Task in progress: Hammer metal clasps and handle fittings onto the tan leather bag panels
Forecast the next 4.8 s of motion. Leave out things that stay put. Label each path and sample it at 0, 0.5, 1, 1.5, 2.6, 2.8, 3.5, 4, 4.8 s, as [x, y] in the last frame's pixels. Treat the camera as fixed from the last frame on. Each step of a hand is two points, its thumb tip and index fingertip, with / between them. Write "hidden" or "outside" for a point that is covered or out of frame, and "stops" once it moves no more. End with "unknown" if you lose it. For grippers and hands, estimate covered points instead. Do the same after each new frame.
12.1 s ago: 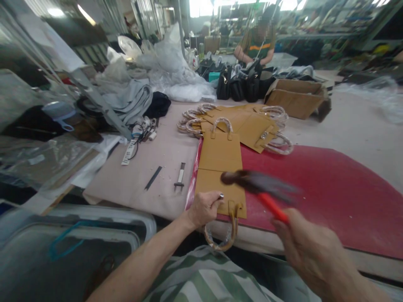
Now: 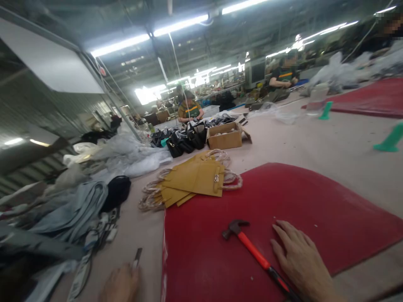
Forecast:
tan leather bag panel with handles: [194, 176] [194, 176] [197, 174] [181, 214] [188, 232] stops
flat dark metal strip: hidden outside outside outside outside outside [116, 290] [120, 284] outside
left hand: [137, 264]/[136, 269] [199, 194]/[202, 196] [209, 183]/[208, 184] [171, 243]/[171, 240] [180, 282]/[182, 277] [183, 288]/[186, 280] outside/[113, 299] [113, 301]/[113, 298] [119, 278]/[115, 282]
right hand: [276, 240]/[274, 226] [276, 238]/[273, 226] [278, 239]/[275, 227] [271, 239]/[272, 225] [264, 238]/[268, 227] [265, 237]/[268, 226] [203, 284]/[202, 261] stops

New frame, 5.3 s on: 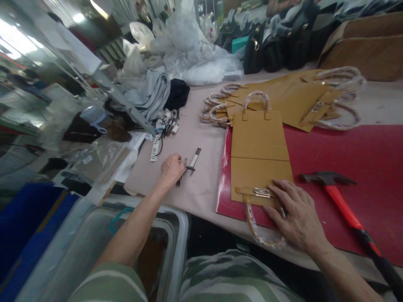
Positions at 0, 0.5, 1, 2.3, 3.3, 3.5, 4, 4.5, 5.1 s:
red and black claw hammer: [347, 214] [347, 214] [347, 214] [347, 214] [347, 214] [347, 214] [347, 214] [347, 214] [345, 229]
two-pronged metal punch tool: [194, 160] [195, 158] [217, 181] [220, 181] [225, 184] [228, 182] [225, 180] [232, 180] [239, 179]
left hand: [183, 161]/[180, 160] [192, 166]/[191, 167] [223, 186]/[222, 184] [232, 185]/[233, 181] [237, 188]/[239, 184] [238, 186]/[240, 184] [237, 186]/[239, 184] [240, 188]/[242, 186] [241, 188]/[243, 188]
right hand: [266, 202]/[267, 187] [266, 204]/[267, 188] [265, 204]/[267, 188] [265, 203]/[266, 186] [265, 203]/[267, 186] [265, 203]/[267, 187] [265, 204]/[267, 187] [265, 203]/[266, 188] [340, 228]/[350, 237]

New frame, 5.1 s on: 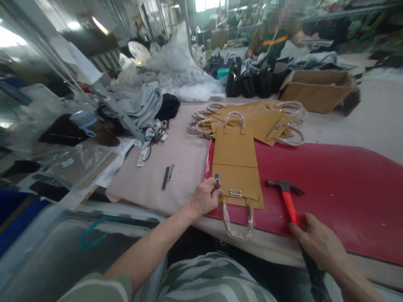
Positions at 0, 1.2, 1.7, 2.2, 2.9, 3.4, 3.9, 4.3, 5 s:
red and black claw hammer: [295, 220] [266, 198] [301, 211] [330, 222] stops
two-pronged metal punch tool: [218, 182] [219, 188] [218, 185] [217, 182] [209, 175] [234, 191] [236, 194] [236, 193] [232, 188]
right hand: [291, 219]/[298, 225] [266, 203]/[276, 217] unknown

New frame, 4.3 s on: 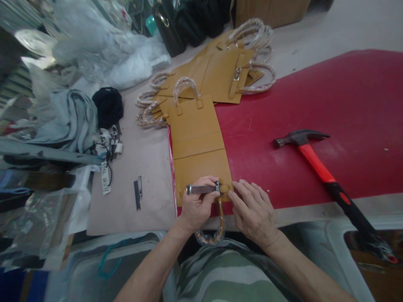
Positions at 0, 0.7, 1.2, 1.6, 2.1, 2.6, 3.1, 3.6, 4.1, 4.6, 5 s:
tan leather bag panel with handles: [199, 153] [199, 153] [199, 153] [200, 179] [201, 177] [200, 177] [198, 179] [198, 180] [196, 175] stops
two-pronged metal punch tool: [203, 189] [198, 185] [194, 206] [190, 212] [182, 216] [185, 216] [178, 222] [184, 220] [189, 204] stops
left hand: [217, 190]/[216, 187] [212, 189]/[211, 187] [210, 210]/[208, 206] [208, 223]/[206, 215] [201, 227]/[199, 217] [206, 230]/[203, 219] [197, 234]/[195, 223] [206, 236]/[204, 227] [207, 219]/[206, 212] stops
right hand: [236, 202]/[227, 192] [236, 201]/[227, 192] [229, 236]/[230, 233] [222, 241]/[220, 225] [225, 253]/[215, 226] [224, 242]/[218, 225] [222, 247]/[214, 228] [220, 243]/[214, 227] [216, 248]/[216, 237] [217, 243]/[220, 238] [219, 238]/[221, 235]

